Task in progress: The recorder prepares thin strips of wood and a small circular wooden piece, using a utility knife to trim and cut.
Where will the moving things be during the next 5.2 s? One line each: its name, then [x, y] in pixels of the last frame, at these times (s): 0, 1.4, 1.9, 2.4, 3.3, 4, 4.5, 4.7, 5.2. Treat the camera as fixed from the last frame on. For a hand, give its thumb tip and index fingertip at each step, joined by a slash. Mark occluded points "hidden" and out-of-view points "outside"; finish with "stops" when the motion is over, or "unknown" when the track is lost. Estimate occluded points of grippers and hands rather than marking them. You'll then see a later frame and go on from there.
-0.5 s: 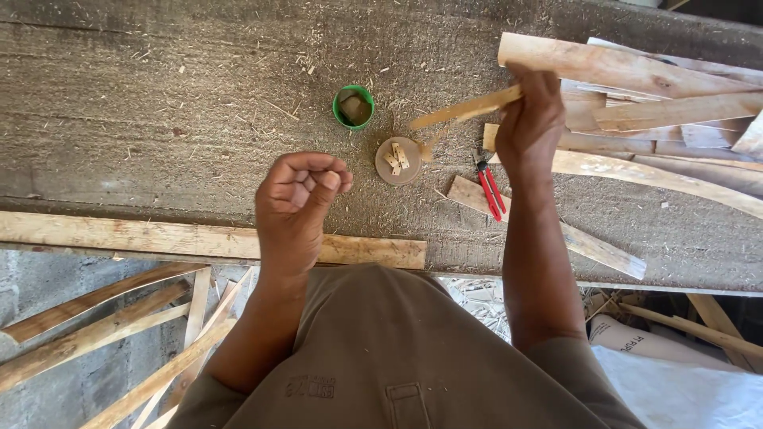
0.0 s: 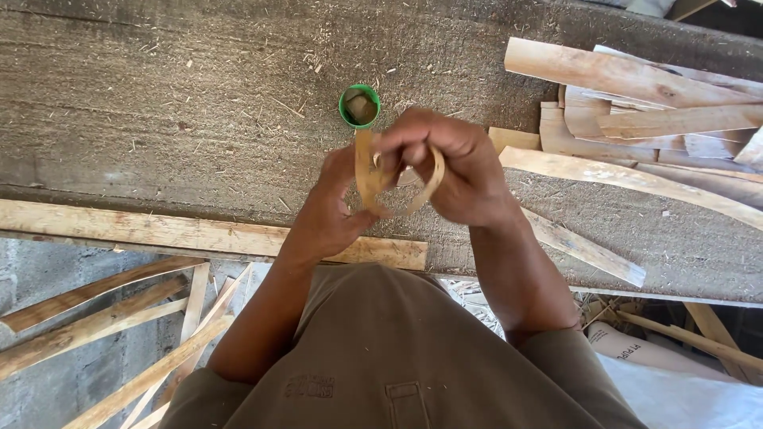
long thin flexible wood strip: [434, 176] [233, 193] [197, 189] [211, 253] [253, 229] [253, 220] [465, 230] [515, 239] [323, 220]
left hand: [392, 208]/[375, 144] [154, 191]/[171, 184] outside outside/[51, 224] [344, 203]/[329, 196] [372, 184]/[367, 182] [334, 184]/[326, 178] [330, 188]/[320, 180] [402, 232]/[406, 221]
right hand: [412, 146]/[380, 143] [422, 80]/[409, 87] [361, 244]/[348, 196] [418, 215]/[422, 190] [389, 189]/[393, 192] [368, 211]/[365, 203] [510, 244]/[499, 238] [601, 249]/[593, 244] [401, 227]/[399, 221]

